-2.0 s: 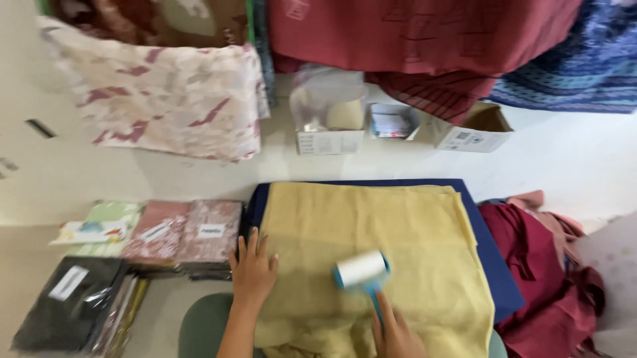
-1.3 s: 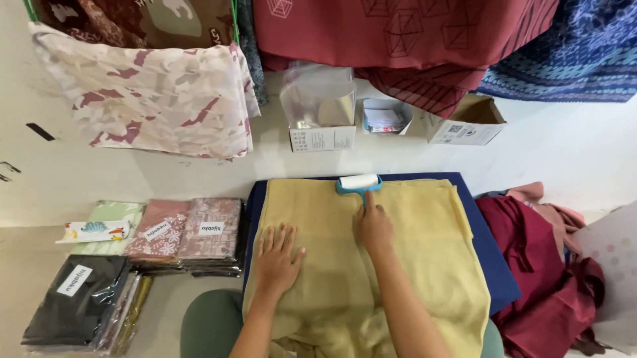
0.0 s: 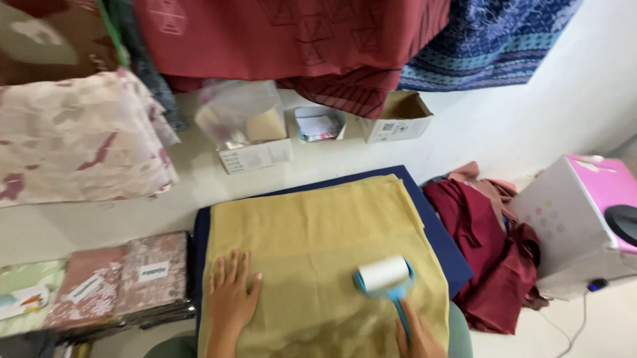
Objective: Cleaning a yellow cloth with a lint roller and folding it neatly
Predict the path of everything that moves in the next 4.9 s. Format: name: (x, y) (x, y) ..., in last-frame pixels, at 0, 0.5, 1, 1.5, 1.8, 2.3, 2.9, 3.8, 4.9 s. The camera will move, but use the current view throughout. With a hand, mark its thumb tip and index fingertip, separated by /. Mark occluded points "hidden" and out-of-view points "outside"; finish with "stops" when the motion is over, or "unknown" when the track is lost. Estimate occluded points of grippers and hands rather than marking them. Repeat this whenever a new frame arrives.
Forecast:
blue lint roller: (389, 285) (384, 201) (421, 291) (407, 210) (397, 178) (418, 114) (414, 124) stops
yellow cloth: (323, 273) (323, 273) (323, 273) (323, 273) (323, 273) (323, 273) (323, 273) (330, 286) (329, 296)
left hand: (259, 279)/(244, 253) (257, 279)/(242, 254) (257, 278)/(241, 252) (257, 280)/(241, 255) (256, 280)/(239, 255) (260, 278)/(242, 255) (207, 284)/(206, 269) (218, 351)/outside (194, 339)/(201, 333)
right hand: (398, 323)/(403, 300) (387, 226)/(394, 209) (429, 327)/(437, 301) (412, 234)/(419, 216) (407, 198)/(412, 181) (444, 148)/(442, 128) (444, 199)/(435, 187) (442, 302)/(437, 302) (472, 286)/(463, 287)

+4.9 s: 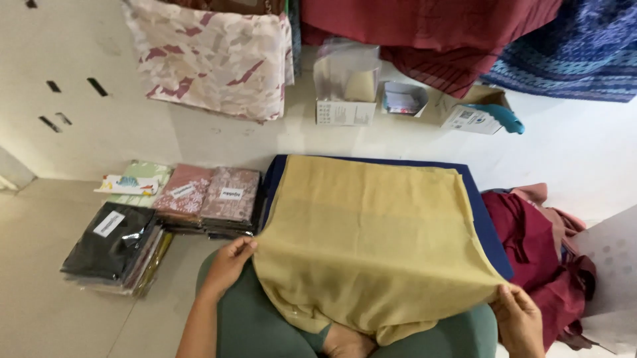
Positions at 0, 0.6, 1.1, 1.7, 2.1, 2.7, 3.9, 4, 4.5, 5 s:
yellow cloth: (370, 244) (376, 215) (363, 214) (365, 209) stops
left hand: (253, 245)/(257, 244) (280, 135)/(279, 133) (285, 155)/(282, 158) (283, 155)/(283, 158) (284, 155)/(287, 155) (286, 155)/(289, 156) (285, 158)/(287, 160) (289, 158)/(289, 161) (291, 156)/(291, 161) (286, 155)/(287, 158)
right hand: (506, 288)/(496, 286) (509, 161)/(509, 162) (461, 178)/(463, 180) (453, 182)/(454, 176) (456, 186)/(460, 175) (466, 181)/(468, 179) (459, 181)/(467, 171) (458, 182)/(464, 173) (461, 179)/(464, 175) (467, 183)/(474, 180)

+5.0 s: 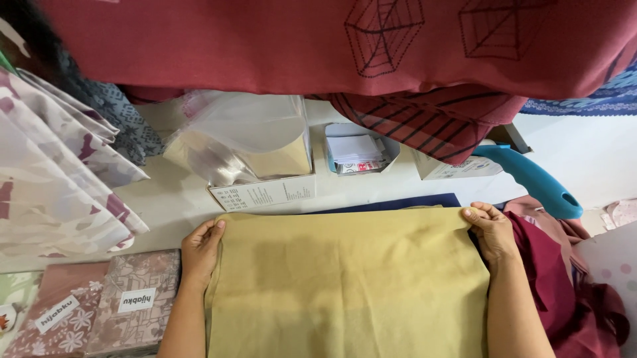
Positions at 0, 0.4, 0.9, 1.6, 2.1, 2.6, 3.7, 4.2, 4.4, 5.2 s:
blue lint roller: (522, 170) (522, 170) (522, 170) (522, 170) (522, 170) (563, 188) outside (305, 223) (318, 255) (353, 221)
yellow cloth: (346, 288) (348, 289) (343, 285) (358, 320) stops
left hand: (222, 223)/(225, 223) (222, 221)/(225, 220) (221, 220)/(220, 219) (258, 304)/(245, 269) (235, 315)/(217, 284) (203, 328)/(205, 296) (263, 327)/(244, 293) (259, 324)/(240, 291) (258, 325)/(239, 292) (255, 323)/(236, 288)
right hand: (466, 212)/(473, 205) (468, 210)/(478, 204) (453, 206)/(464, 202) (437, 287)/(443, 260) (581, 232)/(586, 218) (543, 248)/(574, 215) outside (312, 253)/(313, 230) (329, 289)/(331, 265) (359, 249)/(367, 227)

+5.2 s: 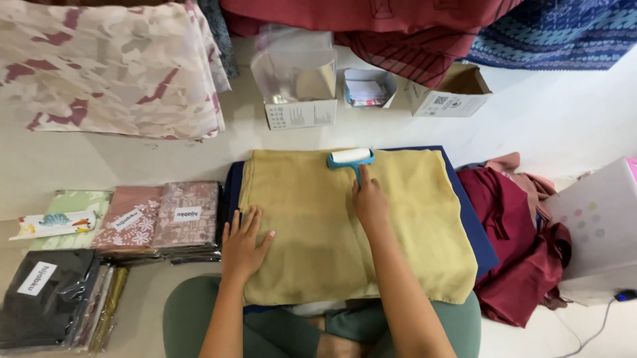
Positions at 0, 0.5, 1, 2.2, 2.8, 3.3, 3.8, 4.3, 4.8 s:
blue lint roller: (353, 163) (424, 270) (397, 163) (459, 217) (314, 254) (435, 249) (502, 156) (472, 91) (486, 92)
left hand: (272, 234)/(258, 208) (276, 235)/(261, 209) (274, 234)/(259, 208) (273, 234)/(259, 207) (267, 237)/(265, 219) (269, 242)/(264, 221) (269, 243)/(261, 220) (264, 247)/(255, 226) (264, 221)/(245, 221)
right hand: (357, 186)/(364, 167) (430, 309)/(440, 281) (400, 186)/(408, 169) (462, 249)/(475, 227) (342, 264)/(330, 249) (467, 266)/(457, 248) (539, 189)/(531, 164) (514, 118)/(499, 101) (452, 214)/(460, 214)

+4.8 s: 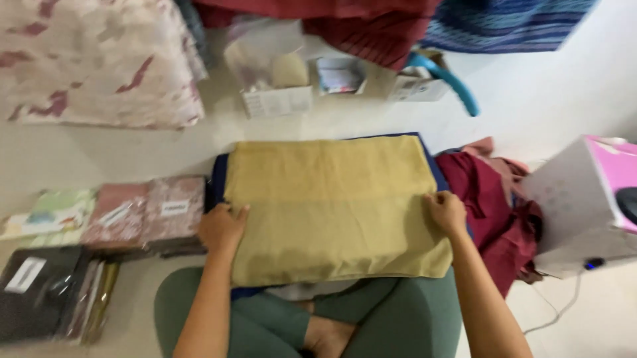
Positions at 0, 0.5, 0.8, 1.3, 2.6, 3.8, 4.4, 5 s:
yellow cloth: (336, 211) (333, 208) (326, 204) (326, 194) (326, 200) (326, 193) (336, 169) (328, 192)
left hand: (247, 211)/(228, 212) (231, 188)/(222, 188) (228, 177)/(219, 177) (238, 206)/(223, 190) (231, 232)/(223, 237) (226, 246)/(225, 236) (214, 195)/(214, 184) (231, 246)/(224, 229)
right hand: (427, 196)/(434, 196) (429, 171)/(431, 173) (418, 161)/(423, 165) (421, 188)/(428, 185) (428, 224)/(435, 227) (446, 230)/(453, 224) (481, 182)/(480, 173) (442, 236)/(443, 221)

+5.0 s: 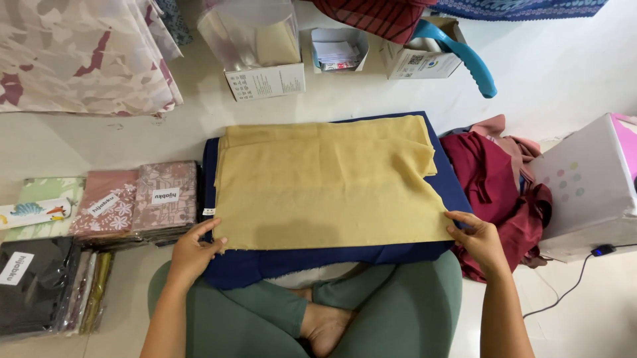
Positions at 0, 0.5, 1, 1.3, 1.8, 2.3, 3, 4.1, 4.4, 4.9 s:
blue lint roller: (457, 50) (457, 50) (457, 50) (457, 50) (472, 46) (287, 222) (475, 215) (481, 231) (500, 105) (464, 45)
left hand: (226, 241)/(218, 222) (275, 223)/(269, 203) (280, 230)/(270, 200) (274, 227)/(264, 196) (256, 218)/(251, 198) (249, 213)/(250, 196) (248, 212)/(248, 192) (249, 208)/(247, 189) (249, 214)/(249, 193) (250, 217)/(248, 198)
right hand: (448, 230)/(450, 215) (434, 165)/(436, 164) (403, 206)/(418, 181) (464, 179)/(467, 175) (490, 66)/(495, 51) (316, 222)/(298, 215) (507, 223)/(484, 204) (513, 237)/(490, 222) (511, 139)/(517, 106) (475, 62)/(496, 36)

